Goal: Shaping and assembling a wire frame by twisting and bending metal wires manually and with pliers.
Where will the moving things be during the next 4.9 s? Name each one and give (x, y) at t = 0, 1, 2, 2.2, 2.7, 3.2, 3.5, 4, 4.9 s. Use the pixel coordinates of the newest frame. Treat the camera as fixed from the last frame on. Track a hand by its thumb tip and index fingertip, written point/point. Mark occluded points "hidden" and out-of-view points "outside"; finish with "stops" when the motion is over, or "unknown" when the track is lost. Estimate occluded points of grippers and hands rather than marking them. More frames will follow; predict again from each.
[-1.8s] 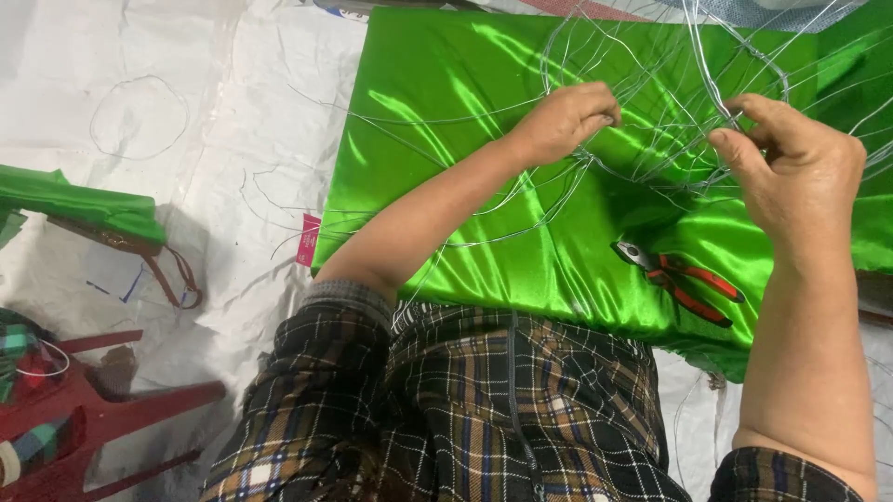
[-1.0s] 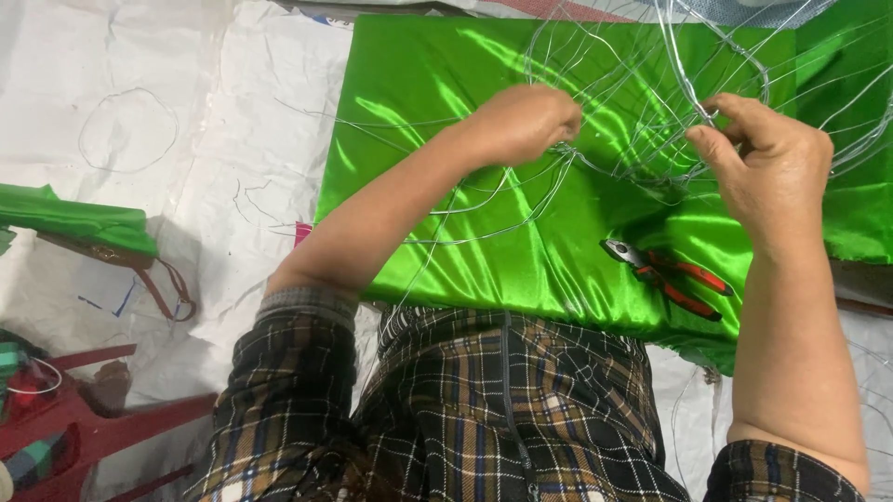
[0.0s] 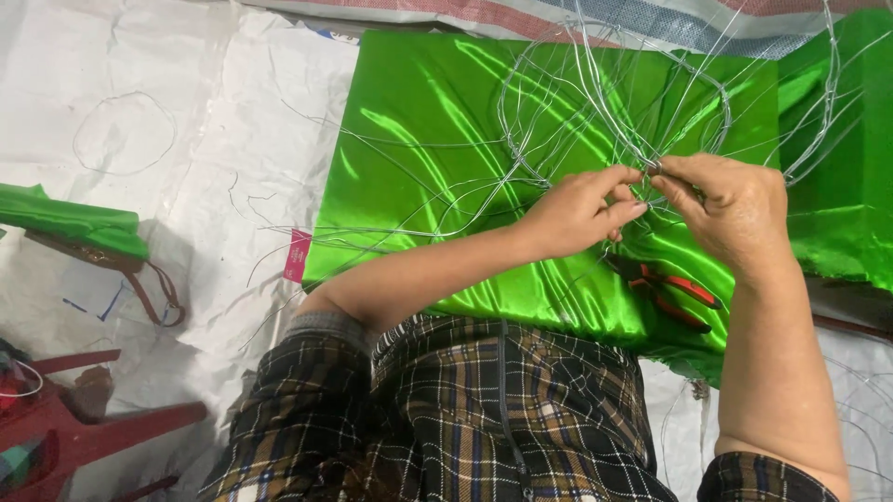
silver wire frame: (645, 114) (655, 114) (645, 119) (645, 120) (652, 124) (643, 120) (652, 125) (633, 122) (592, 135)
left hand: (638, 207)/(640, 178) (638, 150)/(634, 170) (646, 143)/(658, 159) (646, 148)/(654, 160) (656, 160)/(661, 167) (647, 136)/(647, 147) (655, 144)/(651, 156) (642, 146)/(643, 155) (554, 288)/(564, 259)
right hand: (661, 183)/(662, 162) (664, 190)/(665, 145) (660, 191)/(660, 181) (699, 160)/(684, 171) (679, 83)/(674, 118) (628, 224)/(638, 211) (584, 217)/(583, 228) (591, 218)/(584, 223) (659, 168)/(659, 135)

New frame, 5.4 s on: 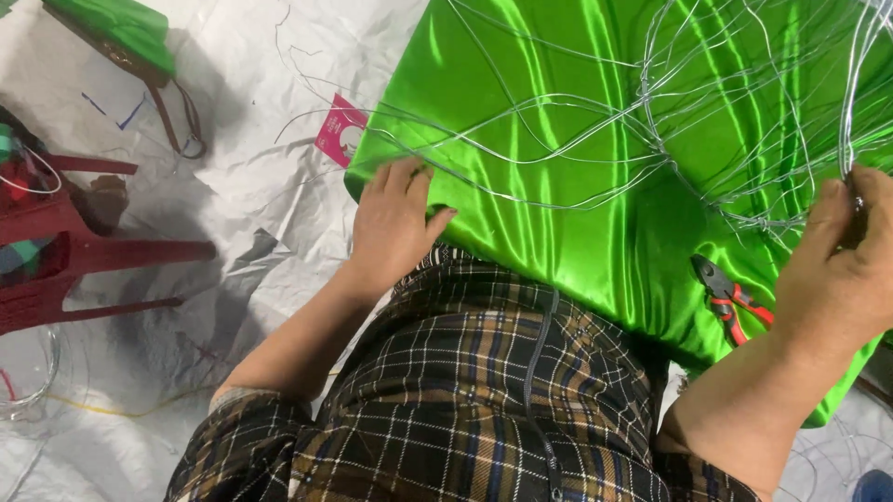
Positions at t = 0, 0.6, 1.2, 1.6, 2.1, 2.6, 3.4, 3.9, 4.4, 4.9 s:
silver wire frame: (760, 105) (774, 118) (818, 104) (868, 103) (756, 98) (826, 115) outside (774, 115) (758, 155) (749, 159)
left hand: (451, 211)/(427, 170) (503, 110)/(442, 47) outside outside/(480, 42) (458, 236)/(441, 243) (541, 164)/(533, 177) (628, 50)/(602, 92) (582, 261)/(539, 258) (524, 318)/(527, 303) (578, 35)/(594, 38)
right hand: (844, 188)/(861, 173) (855, 213)/(872, 174) (873, 236)/outside outside (707, 249)/(701, 224) outside outside outside outside outside

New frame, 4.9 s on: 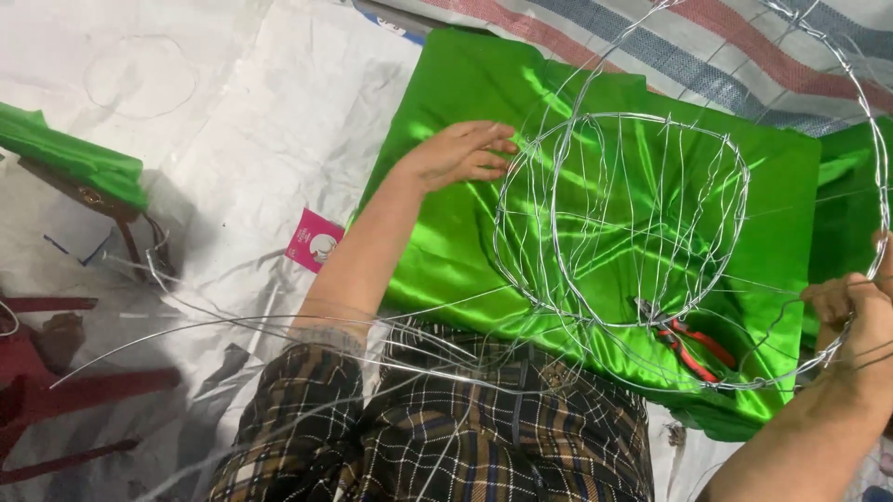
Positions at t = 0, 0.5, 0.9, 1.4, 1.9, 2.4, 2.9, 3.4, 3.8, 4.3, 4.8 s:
silver wire frame: (656, 209) (666, 208) (655, 196) (630, 192) (614, 211) (626, 207) (625, 202) (625, 211) (621, 203) (624, 204) (630, 201)
left hand: (498, 132)/(513, 133) (575, 75)/(584, 82) (573, 29)/(586, 18) (558, 64)/(569, 3) (543, 121)/(577, 98) (535, 117)/(579, 78) (536, 84)/(566, 50) (544, 91)/(581, 55) (540, 77)/(560, 53) (543, 88)/(567, 64) (545, 91)/(572, 67)
right hand: (848, 284)/(882, 227) (853, 283)/(881, 229) (833, 267)/(850, 217) (793, 256)/(824, 188) (795, 242)/(811, 203) (794, 231)/(806, 206) (792, 285)/(810, 206) (741, 184)/(769, 116) (768, 157)/(767, 164) (771, 153)/(783, 148) (786, 147)/(786, 145)

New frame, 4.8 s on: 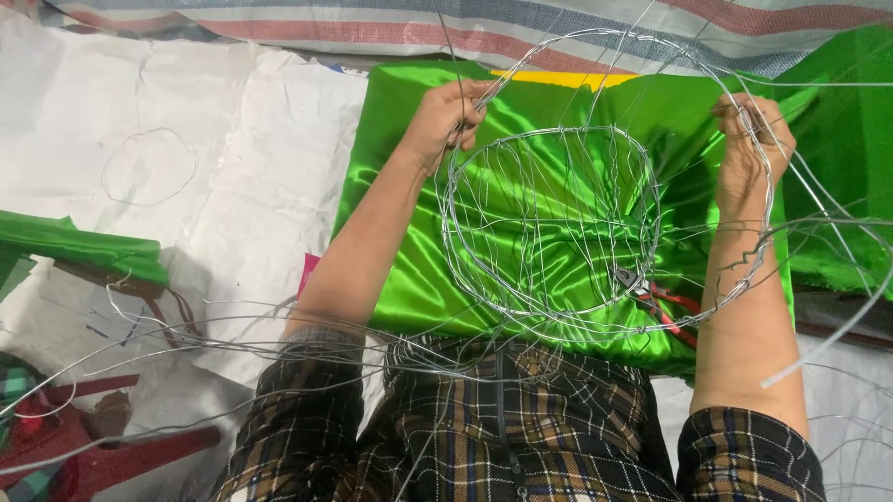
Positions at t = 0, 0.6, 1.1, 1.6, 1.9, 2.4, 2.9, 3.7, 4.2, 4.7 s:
silver wire frame: (589, 192) (585, 200) (580, 184) (575, 175) (582, 172) (585, 162) (570, 175) (565, 179) (572, 181) (577, 175)
left hand: (478, 113)/(497, 84) (478, 119)/(501, 92) (453, 86)/(462, 74) (442, 79)/(456, 74) (442, 64)/(457, 74) (394, 73)/(447, 78) (408, 132)/(420, 137) (397, 387)/(397, 368) (463, 248)/(394, 187) (527, 304)/(524, 260)
right hand: (725, 103)/(728, 101) (719, 104)/(719, 103) (785, 182)/(796, 167) (459, 483)/(394, 359) (394, 361)/(362, 324) (383, 264)/(381, 235) (475, 288)/(474, 210) (610, 257)/(593, 214) (586, 271)/(583, 231) (590, 324)/(575, 229)

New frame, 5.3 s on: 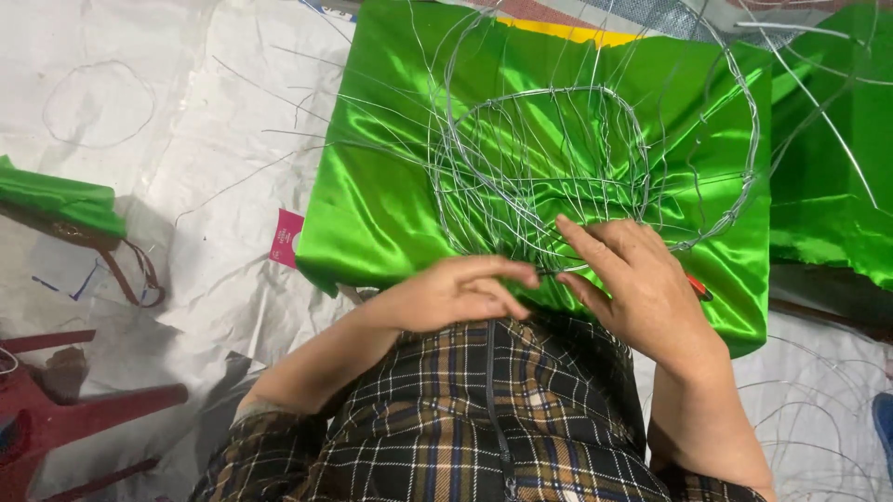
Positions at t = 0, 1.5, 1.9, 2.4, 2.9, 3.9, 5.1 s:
left hand: (500, 304)/(531, 272) (516, 221)/(535, 218) (518, 224)/(538, 220) (536, 231)/(552, 221) (541, 237)/(558, 214) (560, 224)/(576, 190) (543, 198)/(540, 154)
right hand: (565, 275)/(560, 217) (746, 190)/(749, 177) (746, 139)/(754, 132) (756, 159)/(776, 121) (748, 199)/(769, 174) (643, 253)/(687, 242) (649, 211)/(654, 204)

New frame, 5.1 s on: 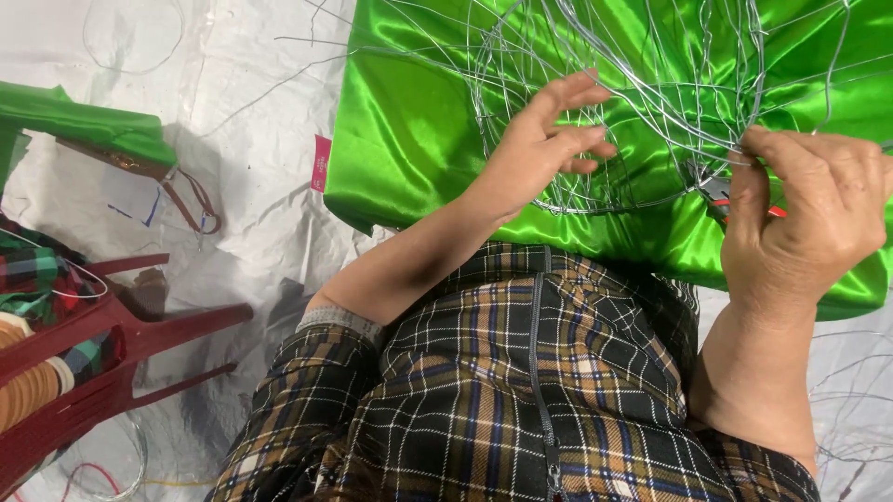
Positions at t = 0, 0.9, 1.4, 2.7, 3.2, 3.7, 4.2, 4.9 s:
left hand: (598, 129)/(598, 71) (599, 110)/(604, 69) (582, 169)/(592, 145) (610, 135)/(565, 113) (609, 166)/(619, 132) (606, 151)/(602, 130) (620, 151)/(592, 107) (606, 122)/(599, 123)
right hand: (741, 145)/(751, 136) (740, 146)/(749, 137) (737, 146)/(744, 144) (730, 152)/(743, 150) (727, 156)/(744, 147) (724, 154)/(742, 148) (724, 152)/(743, 145) (716, 160)/(739, 148)

